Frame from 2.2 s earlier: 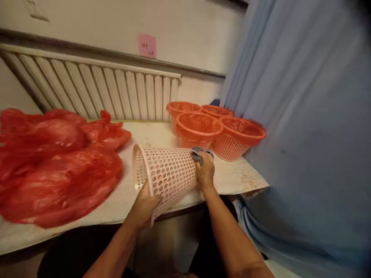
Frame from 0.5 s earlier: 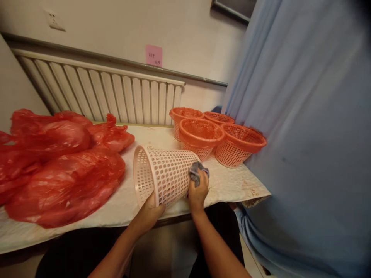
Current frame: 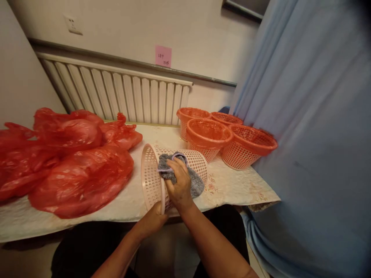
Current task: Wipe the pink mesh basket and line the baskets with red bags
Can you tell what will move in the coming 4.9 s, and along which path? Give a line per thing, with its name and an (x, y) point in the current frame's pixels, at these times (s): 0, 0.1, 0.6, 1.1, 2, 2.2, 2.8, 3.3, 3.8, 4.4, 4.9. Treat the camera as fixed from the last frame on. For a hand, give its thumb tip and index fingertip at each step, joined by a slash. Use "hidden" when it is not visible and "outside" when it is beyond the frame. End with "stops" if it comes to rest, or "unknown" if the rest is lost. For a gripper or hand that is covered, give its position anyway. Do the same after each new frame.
gray cleaning cloth: (180, 173) (180, 172) (186, 173) (203, 176) (198, 164) (203, 156) (200, 176) (179, 180) (195, 164) (205, 157) (208, 163)
left hand: (173, 213)/(181, 195) (174, 214)/(182, 197) (175, 195)/(172, 174) (174, 199)/(174, 182) (171, 212)/(179, 201) (170, 215)/(179, 205) (171, 197)/(174, 183) (168, 203)/(175, 194) (172, 211)/(176, 204) (176, 200)/(176, 193) (172, 191)/(171, 186)
right hand: (170, 177)/(165, 163) (169, 173)/(164, 159) (179, 179)/(173, 163) (200, 185)/(202, 172) (187, 159)/(183, 151) (202, 160)/(200, 152) (198, 185)/(199, 172) (169, 191)/(165, 175) (185, 164)/(181, 154) (205, 162)/(202, 155) (208, 167)/(209, 157)

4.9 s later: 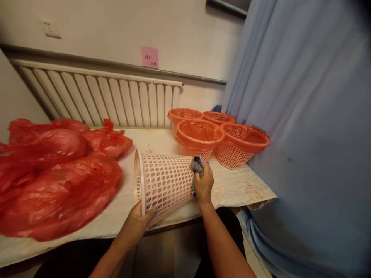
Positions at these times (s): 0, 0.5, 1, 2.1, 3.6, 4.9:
pink mesh basket: (165, 182) (165, 180) (164, 183) (163, 183) (155, 182) (161, 179)
gray cleaning cloth: (198, 168) (200, 186) (198, 163) (188, 158) (159, 192) (160, 181)
left hand: (159, 203)/(159, 195) (162, 204)/(163, 201) (157, 212)/(155, 205) (150, 213)/(152, 206) (149, 205)/(156, 198) (149, 212)/(155, 208)
right hand: (199, 171)/(200, 161) (200, 189)/(205, 182) (198, 168)/(196, 157) (189, 163)/(186, 155) (145, 204)/(139, 190) (145, 187)/(139, 174)

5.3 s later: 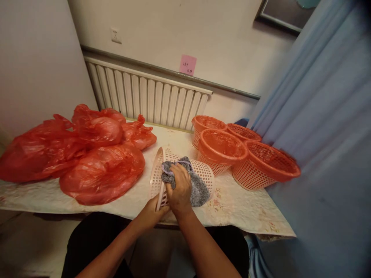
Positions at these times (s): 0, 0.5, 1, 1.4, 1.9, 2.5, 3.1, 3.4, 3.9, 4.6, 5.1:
gray cleaning cloth: (185, 180) (214, 172) (184, 192) (186, 178) (208, 169) (183, 193) (185, 180) (204, 172) (188, 193) (188, 183) (214, 186)
left hand: (172, 204)/(174, 192) (170, 199)/(173, 188) (171, 203)/(175, 195) (172, 206)/(176, 196) (173, 196)/(175, 183) (174, 201)/(177, 187) (177, 194)/(178, 180) (175, 199)/(179, 185) (178, 201)/(182, 188) (182, 201)/(183, 185) (176, 205)/(183, 188)
right hand: (171, 182)/(168, 168) (212, 176)/(212, 167) (171, 200)/(170, 186) (172, 178)/(170, 165) (205, 170)/(203, 162) (173, 204)/(174, 189) (176, 186)/(173, 171) (200, 172)/(200, 162) (185, 202)/(187, 189) (179, 187)/(176, 172) (211, 189)/(216, 179)

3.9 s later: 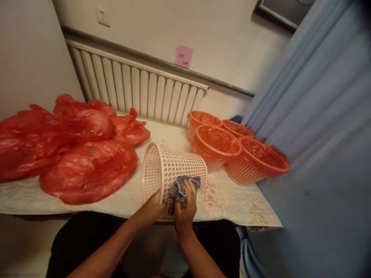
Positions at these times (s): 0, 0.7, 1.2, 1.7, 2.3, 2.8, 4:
gray cleaning cloth: (183, 190) (183, 179) (209, 183) (181, 182) (186, 178) (200, 189) (201, 169)
left hand: (173, 199)/(177, 185) (177, 198)/(178, 182) (170, 202)/(178, 185) (168, 212)/(176, 197) (171, 199)/(174, 179) (169, 203)/(176, 183) (170, 205)/(173, 183)
right hand: (180, 199)/(182, 185) (173, 184)/(170, 169) (206, 185)/(211, 175) (169, 189)/(167, 174) (179, 179)/(177, 164) (198, 195)/(203, 183) (198, 171)/(198, 160)

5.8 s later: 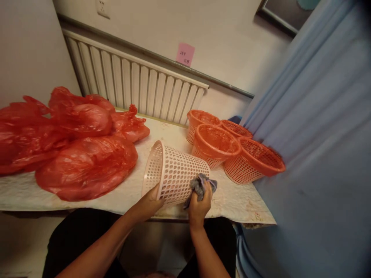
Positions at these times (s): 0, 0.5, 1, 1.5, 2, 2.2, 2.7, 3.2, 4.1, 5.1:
gray cleaning cloth: (201, 186) (182, 175) (193, 171) (194, 192) (182, 174) (181, 179) (209, 179) (182, 181) (209, 173) (181, 183)
left hand: (170, 198)/(174, 180) (169, 209)/(175, 194) (173, 199)/(175, 180) (171, 201)/(176, 184) (167, 207)/(174, 191) (172, 194)/(173, 174) (169, 197)/(173, 177) (168, 204)/(173, 190) (169, 199)/(172, 180) (172, 196)/(172, 174)
right hand: (197, 192)/(202, 181) (172, 176)/(169, 160) (187, 171)/(187, 158) (192, 198)/(196, 187) (171, 178)/(168, 163) (171, 183)/(168, 168) (208, 181)/(212, 172) (171, 187)/(169, 173) (209, 174)/(209, 167) (171, 192)/(168, 175)

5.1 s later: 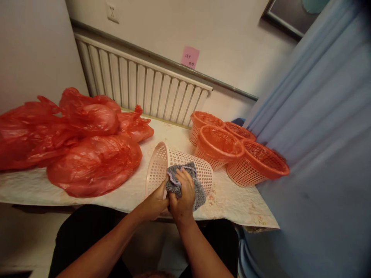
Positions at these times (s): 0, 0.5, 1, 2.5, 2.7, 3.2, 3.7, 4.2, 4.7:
gray cleaning cloth: (185, 182) (212, 173) (187, 180) (187, 177) (186, 182) (212, 171) (185, 189) (187, 183) (211, 173)
left hand: (177, 195)/(176, 173) (174, 199)/(177, 180) (173, 204)/(178, 189) (173, 212)/(181, 199) (175, 204)/(178, 183) (172, 207)/(178, 187) (174, 213)/(182, 194) (178, 202)/(179, 178) (175, 207)/(181, 186)
right hand: (176, 190)/(173, 174) (212, 173)/(212, 167) (175, 188)/(174, 173) (176, 180)/(175, 165) (176, 187)/(175, 171) (212, 171)/(211, 166) (175, 198)/(176, 184) (178, 192)/(176, 175) (211, 172)/(212, 166)

